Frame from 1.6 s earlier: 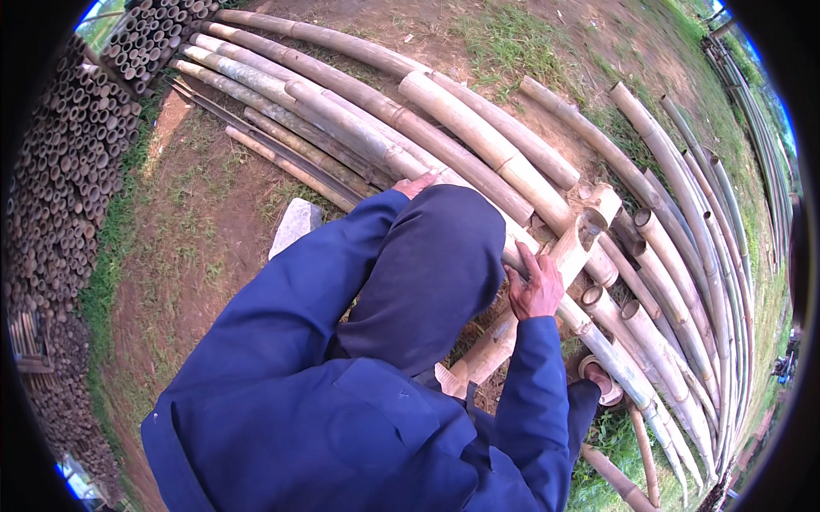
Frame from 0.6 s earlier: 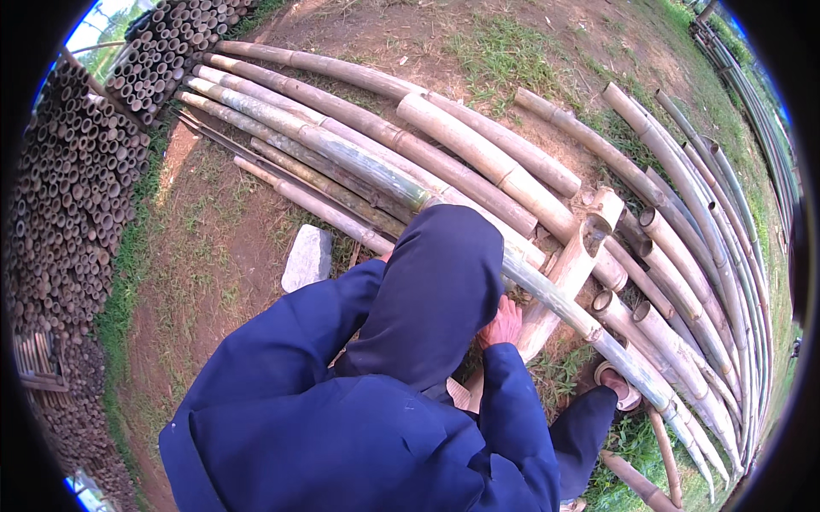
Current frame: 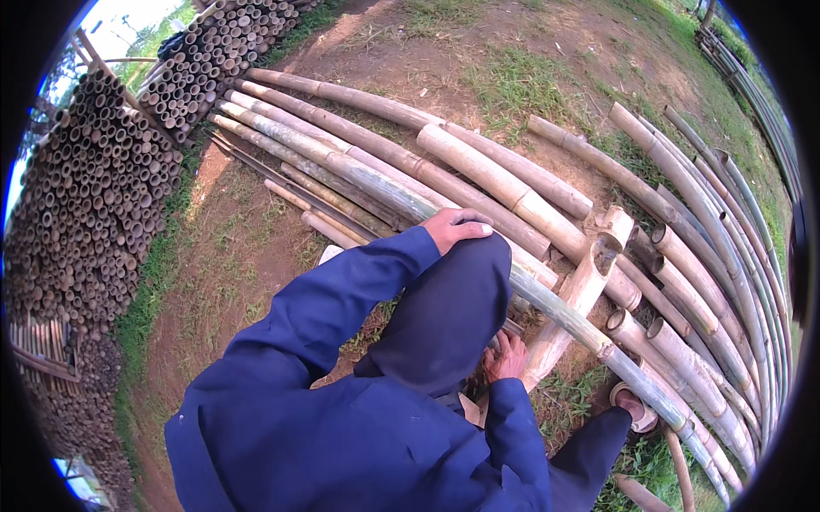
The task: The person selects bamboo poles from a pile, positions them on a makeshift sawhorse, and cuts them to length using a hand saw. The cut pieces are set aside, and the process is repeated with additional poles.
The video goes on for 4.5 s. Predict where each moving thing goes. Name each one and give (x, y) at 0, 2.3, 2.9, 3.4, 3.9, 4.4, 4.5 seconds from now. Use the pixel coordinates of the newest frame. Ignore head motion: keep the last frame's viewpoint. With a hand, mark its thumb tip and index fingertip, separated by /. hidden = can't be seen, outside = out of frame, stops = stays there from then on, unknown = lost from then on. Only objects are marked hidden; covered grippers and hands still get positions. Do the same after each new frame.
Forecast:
long green bamboo pole: (528, 289) (519, 269) (526, 264) stops
thin tan split bamboo stick: (305, 198) (305, 198) (305, 198) (347, 227) (363, 206) (394, 193) (394, 191)
left hand: (485, 232)/(490, 227) (403, 195)/(413, 169) (420, 229)/(410, 201) (367, 236)/(363, 252) (411, 216)/(415, 223) (433, 202)/(430, 202) (434, 201)/(434, 201)
right hand: (487, 352)/(497, 330) (610, 458)/(634, 458) (507, 331)/(515, 316) (506, 326)/(508, 318) (545, 334)/(552, 328) (631, 371)/(637, 366) (632, 370)/(640, 365)

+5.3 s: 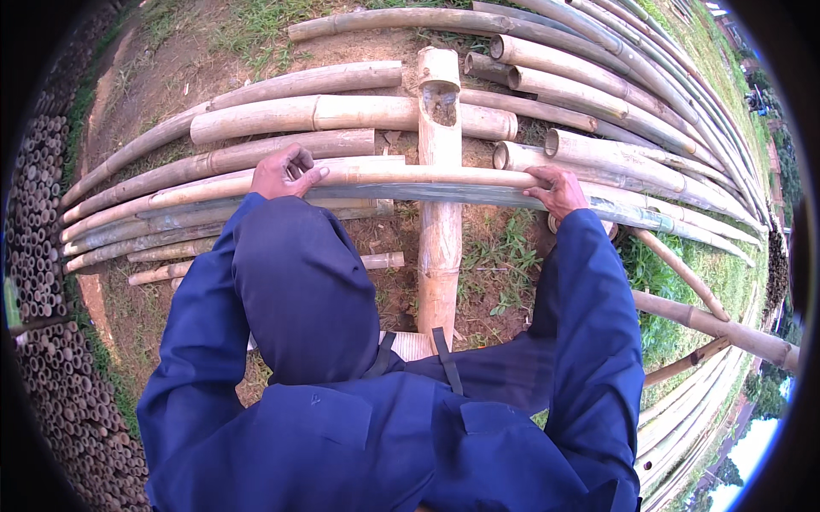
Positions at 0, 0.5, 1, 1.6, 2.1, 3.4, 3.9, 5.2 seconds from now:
thin tan split bamboo stick: (241, 186) (295, 174) (366, 183) (241, 193) (209, 194) (299, 186) (288, 186) (299, 187)
hand saw with orange handle: hidden hidden hidden hidden hidden (561, 419) (534, 282) (483, 311)
left hand: (326, 171)/(308, 167) (489, 200)/(494, 156) (490, 205)/(486, 184) (413, 196)/(416, 164) (394, 190)/(403, 150) (413, 194)/(406, 162) (411, 192)/(403, 169) (413, 200)/(411, 170)
right hand: (526, 193)/(528, 172) (506, 201)/(506, 176) (600, 297)/(622, 277) (502, 400)/(511, 396) (574, 243)/(583, 240) (522, 446)/(532, 443) (519, 356)/(523, 352) (469, 376)/(482, 354)

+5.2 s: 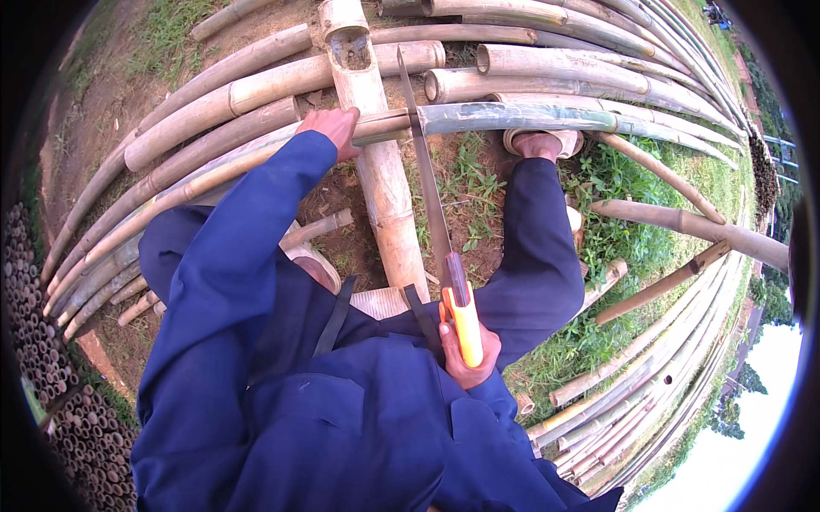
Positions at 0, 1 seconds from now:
thin tan split bamboo stick: (224, 173) (193, 179)
hand saw with orange handle: (443, 250) (434, 133)
left hand: (352, 152)/(344, 123) (326, 134)/(330, 116)
right hand: (444, 324)/(452, 297) (433, 194)/(434, 192)

